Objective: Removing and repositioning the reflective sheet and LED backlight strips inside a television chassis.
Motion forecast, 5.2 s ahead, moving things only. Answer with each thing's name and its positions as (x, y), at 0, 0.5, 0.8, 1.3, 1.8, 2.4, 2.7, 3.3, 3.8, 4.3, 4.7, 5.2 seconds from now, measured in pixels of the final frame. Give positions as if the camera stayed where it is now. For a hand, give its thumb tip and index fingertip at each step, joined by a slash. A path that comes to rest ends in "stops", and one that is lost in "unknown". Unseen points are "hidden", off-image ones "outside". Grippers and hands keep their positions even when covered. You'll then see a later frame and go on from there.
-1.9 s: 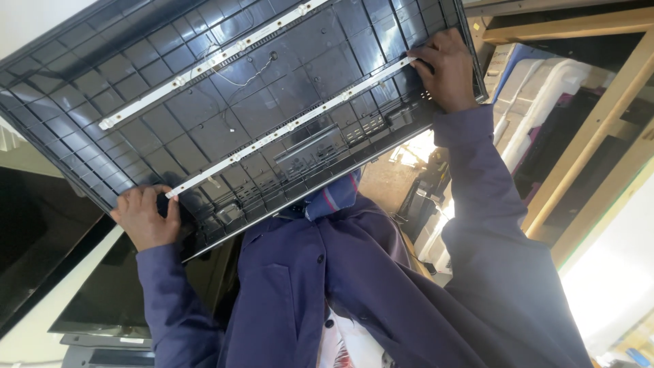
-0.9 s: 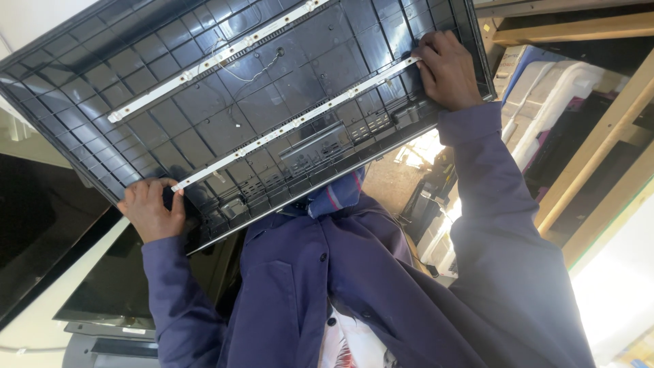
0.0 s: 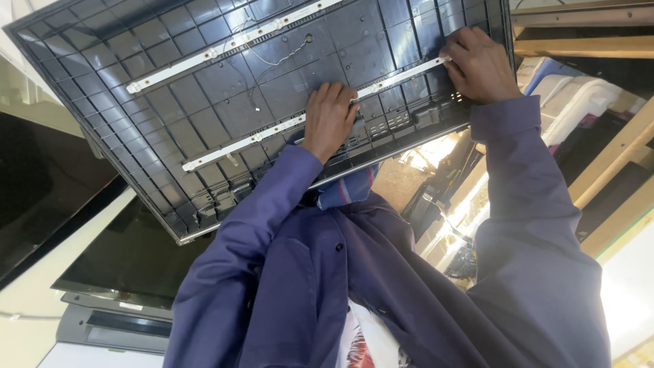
left hand: (356, 107)/(353, 99) (380, 93)/(367, 84) (390, 86)/(381, 75) (379, 92)/(388, 86) (381, 89)/(390, 81) (384, 88)/(392, 87) (328, 141)/(320, 141) (289, 131)/(285, 127) stops
right hand: (446, 58)/(445, 55) (448, 58)/(441, 55) (446, 62)/(431, 58) (428, 63)/(426, 64) (417, 72)/(418, 65) (420, 77)/(417, 67) (417, 77)/(416, 67) (418, 78)/(418, 70) (450, 72)/(448, 53) (451, 63)/(451, 57) (445, 72)/(443, 58) (418, 83)/(432, 61)

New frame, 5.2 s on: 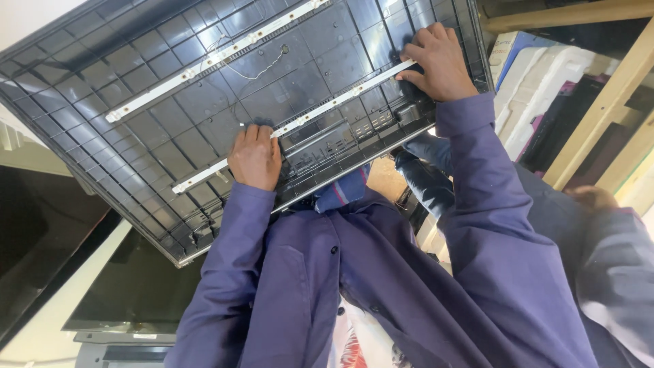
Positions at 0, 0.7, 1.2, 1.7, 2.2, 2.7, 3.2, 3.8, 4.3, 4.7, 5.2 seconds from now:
white LED backlight strip: (299, 121) (305, 119) (303, 117) (311, 115) (310, 116) (313, 113) (308, 117) stops
left hand: (272, 138)/(268, 139) (273, 140)/(267, 141) (265, 150)/(267, 137) (271, 140)/(266, 143) (268, 143)/(265, 141) (217, 174)/(210, 165) (229, 166)/(225, 163) (236, 157)/(230, 157) (233, 162)/(226, 160) (233, 158)/(226, 159) (208, 186)/(194, 177)
right hand: (394, 80)/(405, 57) (358, 94)/(371, 76) (360, 90)/(365, 77) (348, 101)/(354, 88) (343, 105)/(348, 92) (317, 121)/(323, 107) (284, 135)/(291, 126) (284, 135)/(290, 129) (277, 138)/(282, 130) (275, 139)/(281, 132) (285, 136)/(289, 129)

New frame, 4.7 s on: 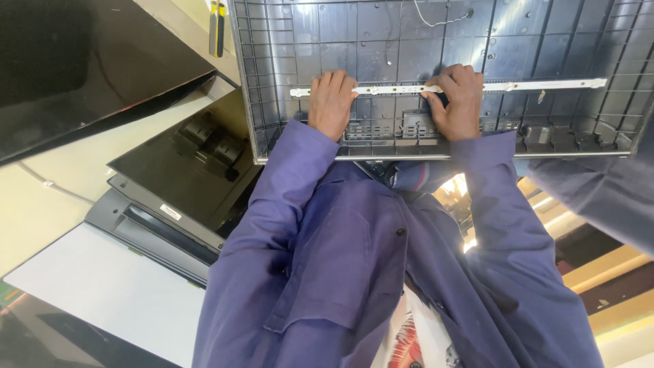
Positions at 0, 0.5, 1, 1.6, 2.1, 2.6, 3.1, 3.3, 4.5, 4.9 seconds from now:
white LED backlight strip: (441, 88) (446, 90) (464, 85) (477, 92) (444, 113) (435, 112) stops
left hand: (356, 91)/(352, 88) (319, 105)/(316, 89) (319, 104)/(316, 90) (321, 100)/(320, 93) (319, 124)/(319, 109) (307, 124)/(309, 117) (322, 90)/(321, 69) (311, 25)/(310, 7) outside outside
right hand: (422, 89)/(426, 86) (426, 92)/(433, 88) (446, 90)/(454, 85) (464, 92)/(462, 91) (441, 114)/(438, 111) (438, 121)/(434, 112) (473, 36)/(468, 29) outside outside outside

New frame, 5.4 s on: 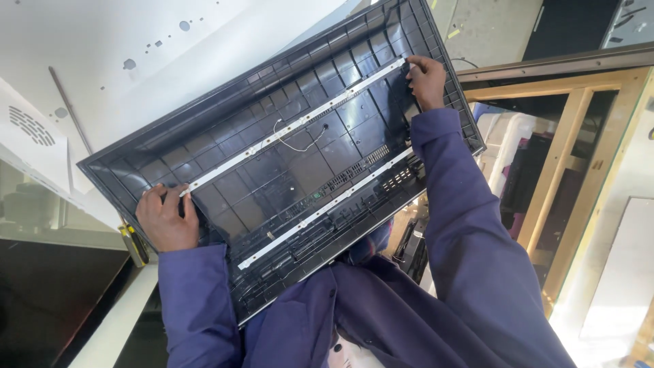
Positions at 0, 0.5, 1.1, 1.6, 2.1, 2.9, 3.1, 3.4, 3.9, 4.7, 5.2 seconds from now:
right hand: (413, 66)/(406, 59) (409, 63)/(401, 57) (397, 63)/(399, 55) (402, 65)/(398, 60) (404, 64)/(397, 56) (384, 80)/(380, 70) (385, 82)/(381, 71) (384, 80)/(387, 74) (386, 75)/(384, 69) (381, 83)/(378, 76) (350, 100)/(356, 89)

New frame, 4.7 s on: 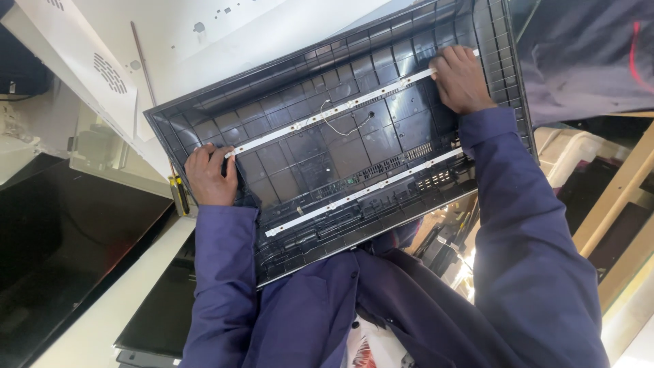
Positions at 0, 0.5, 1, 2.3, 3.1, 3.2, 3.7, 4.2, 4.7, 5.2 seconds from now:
white LED backlight strip: (344, 106) (344, 109) (369, 102) (371, 98) (372, 98) (374, 97) (369, 90) (391, 85) (322, 162) (309, 207)
left hand: (230, 156)/(230, 150) (230, 156)/(229, 150) (231, 158)/(228, 150) (250, 148)/(251, 144) (256, 147)/(252, 146) (255, 145)/(252, 144) (245, 142)/(244, 146) (240, 145)/(230, 131) (313, 191)/(312, 150) (312, 214)/(327, 198)
right hand: (437, 75)/(435, 67) (401, 89)/(408, 78) (423, 75)/(425, 77) (431, 75)/(425, 70) (435, 70)/(435, 69) (437, 74)/(434, 70) (433, 59)/(435, 62) (469, 97)/(470, 102) (424, 175)/(425, 174) (437, 224)/(436, 217)

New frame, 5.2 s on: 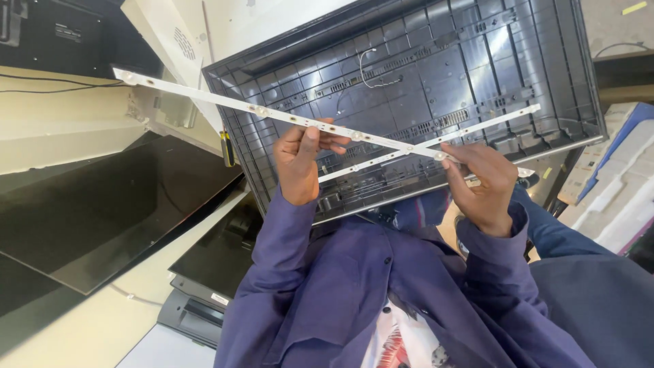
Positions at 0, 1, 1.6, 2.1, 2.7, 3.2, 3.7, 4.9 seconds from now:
white LED backlight strip: (417, 147) (417, 147) (417, 147) (411, 146) (408, 140) (410, 129) (399, 133) (406, 124)
white LED backlight strip: (312, 124) (343, 167) (345, 175) (427, 138) (426, 120) (420, 127) (415, 141) (403, 139)
left hand: (313, 129)/(332, 121) (380, 184)/(387, 169) (346, 177)/(365, 170) (341, 175)/(338, 166) (331, 173)/(332, 165) (322, 162)/(318, 158) (289, 181)/(274, 163) (290, 176)/(288, 171)
right hand: (442, 155)/(440, 145) (491, 204)/(475, 200) (476, 204)/(466, 200) (489, 140)/(487, 132) (494, 132)/(493, 123) (491, 134)/(490, 125) (478, 127)/(471, 120) (465, 121)/(461, 114)

